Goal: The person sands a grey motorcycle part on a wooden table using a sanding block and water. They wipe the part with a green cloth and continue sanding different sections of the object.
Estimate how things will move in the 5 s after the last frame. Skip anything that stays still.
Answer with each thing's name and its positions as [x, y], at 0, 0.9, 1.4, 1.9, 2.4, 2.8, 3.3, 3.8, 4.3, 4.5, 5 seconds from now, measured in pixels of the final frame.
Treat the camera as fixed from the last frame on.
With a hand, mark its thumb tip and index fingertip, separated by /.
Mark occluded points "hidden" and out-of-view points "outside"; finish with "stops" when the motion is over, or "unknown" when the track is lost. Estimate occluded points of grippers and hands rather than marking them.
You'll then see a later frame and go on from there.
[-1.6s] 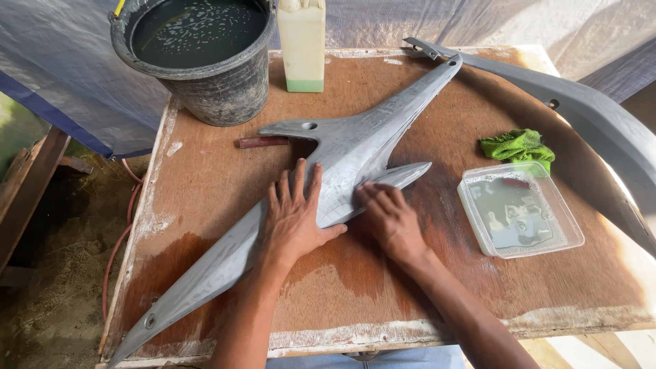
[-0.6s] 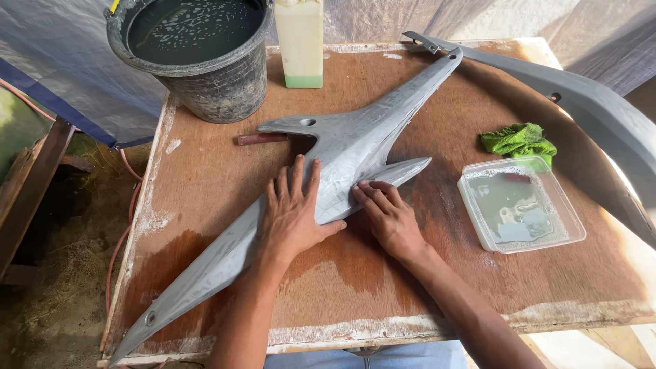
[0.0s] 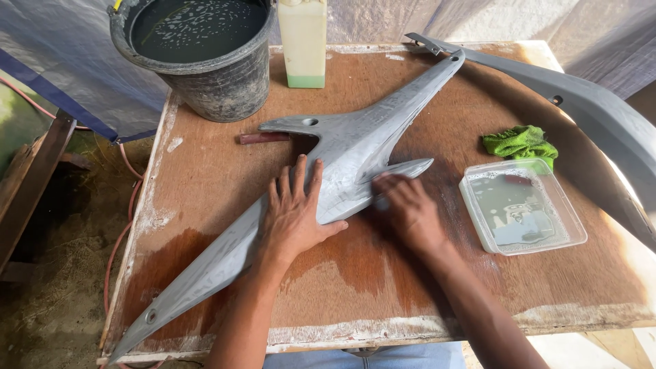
small piece of sandpaper: [378, 183] [356, 194] [361, 192] [365, 189] [361, 191] [356, 192] [358, 191] [356, 195] [356, 195] [387, 179] [384, 182]
right hand: [376, 195]/[367, 180] [366, 202]/[349, 194] [369, 201]/[355, 192] [368, 200]/[359, 189] [366, 202]/[354, 190] [360, 206]/[351, 192] [364, 205]/[353, 191] [358, 209]/[347, 197] [362, 208]/[347, 199] [393, 189]/[381, 179] [390, 192]/[378, 182]

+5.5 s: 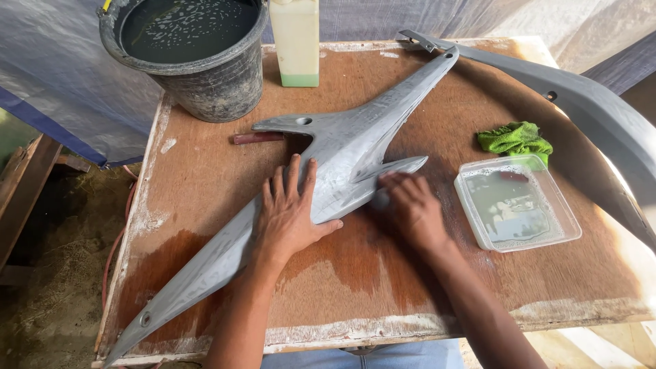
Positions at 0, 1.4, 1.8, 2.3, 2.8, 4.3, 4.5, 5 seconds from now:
small piece of sandpaper: [385, 178] [370, 186] [373, 187] [374, 187] [385, 182] [390, 175] [399, 171] [393, 173]
right hand: [387, 190]/[377, 178] [371, 198]/[365, 185] [384, 198]/[369, 187] [386, 203]/[368, 188] [388, 195]/[380, 182] [391, 186]/[381, 175] [401, 182]/[390, 170] [391, 185]/[380, 171]

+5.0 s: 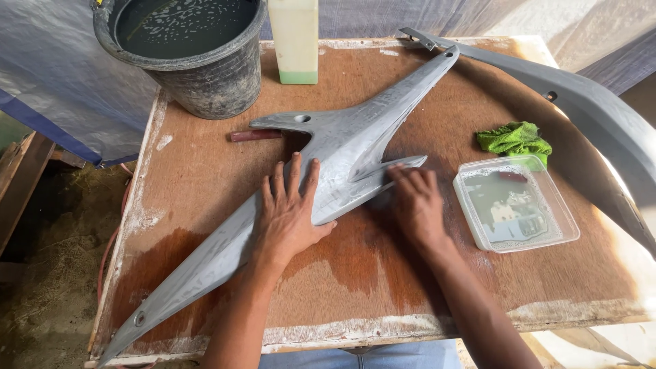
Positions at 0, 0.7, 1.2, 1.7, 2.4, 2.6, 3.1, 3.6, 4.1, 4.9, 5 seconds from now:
small piece of sandpaper: [393, 170] [352, 192] [355, 194] [355, 195] [403, 167] [354, 195] [350, 196] [354, 197] [351, 195] [409, 158] [381, 174]
right hand: [390, 182]/[379, 168] [360, 202]/[346, 191] [362, 206]/[347, 197] [359, 207]/[348, 200] [407, 181]/[400, 167] [361, 211]/[347, 200] [357, 210]/[343, 200] [360, 208]/[345, 201] [361, 213]/[345, 201] [412, 172]/[405, 159] [388, 189]/[375, 179]

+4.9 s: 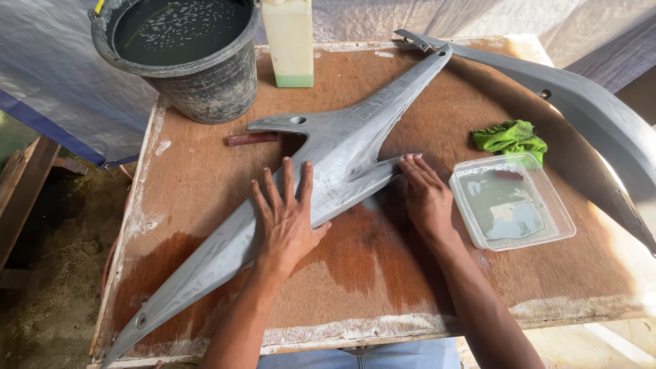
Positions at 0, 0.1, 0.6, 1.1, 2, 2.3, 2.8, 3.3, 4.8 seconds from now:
small piece of sandpaper: [405, 161] [377, 177] [369, 184] [355, 187] [357, 187] [405, 158] [395, 164] [377, 178] [358, 185]
left hand: [323, 225]/[307, 164] [318, 225]/[306, 165] [319, 224]/[304, 163] [318, 224]/[302, 163] [318, 222]/[301, 163] [319, 219]/[304, 166] [323, 224]/[306, 168] [340, 226]/[309, 170] [342, 214]/[307, 162]
right hand: [408, 174]/[401, 161] [384, 191]/[371, 181] [369, 200]/[361, 190] [360, 210]/[348, 197] [362, 209]/[351, 194] [414, 176]/[399, 159] [401, 179]/[387, 165] [384, 189]/[371, 177] [359, 202]/[350, 189]

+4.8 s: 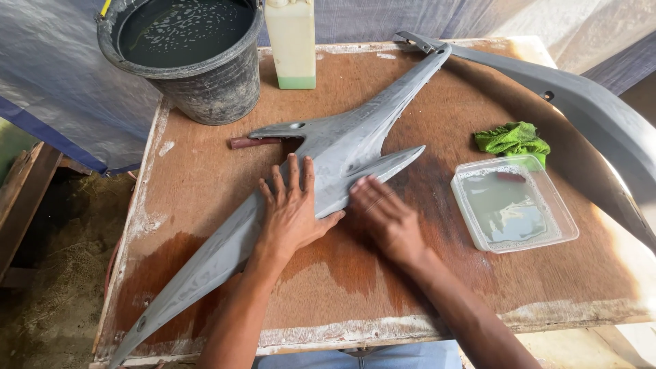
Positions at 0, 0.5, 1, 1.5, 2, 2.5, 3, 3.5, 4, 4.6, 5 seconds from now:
small piece of sandpaper: [358, 186] [361, 189] [362, 191] [367, 182] [380, 173] [389, 169] [392, 166] [400, 161] [415, 154] [389, 175] [395, 170]
right hand: [358, 202]/[349, 190] [371, 211]/[353, 194] [369, 209]/[355, 199] [375, 201]/[363, 185] [388, 188]/[371, 172] [390, 189]/[383, 169] [402, 181]/[387, 166] [410, 178]/[395, 162] [420, 172]/[410, 155] [398, 193]/[384, 178] [405, 190]/[393, 172]

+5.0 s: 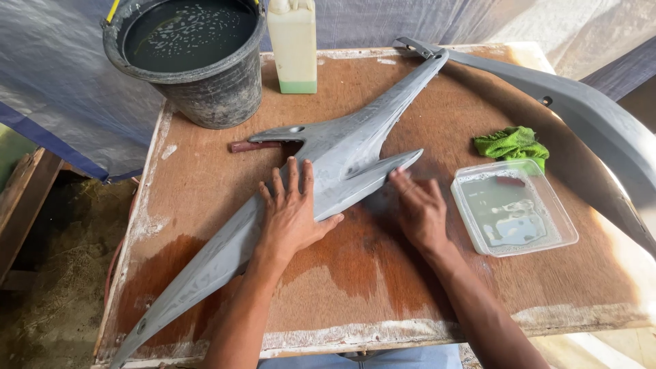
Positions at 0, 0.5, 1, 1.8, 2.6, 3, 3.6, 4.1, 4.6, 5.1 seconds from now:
small piece of sandpaper: [395, 173] [396, 173] [407, 158] [406, 160] [414, 154] [417, 153] [393, 171] [402, 165] [418, 148] [407, 157]
right hand: [404, 193]/[392, 175] [408, 191]/[392, 175] [417, 176]/[403, 158] [416, 179]/[403, 161] [423, 171]/[411, 152] [423, 169]/[415, 149] [404, 190]/[390, 172] [412, 187]/[400, 166] [422, 164]/[415, 144] [415, 173]/[401, 158]

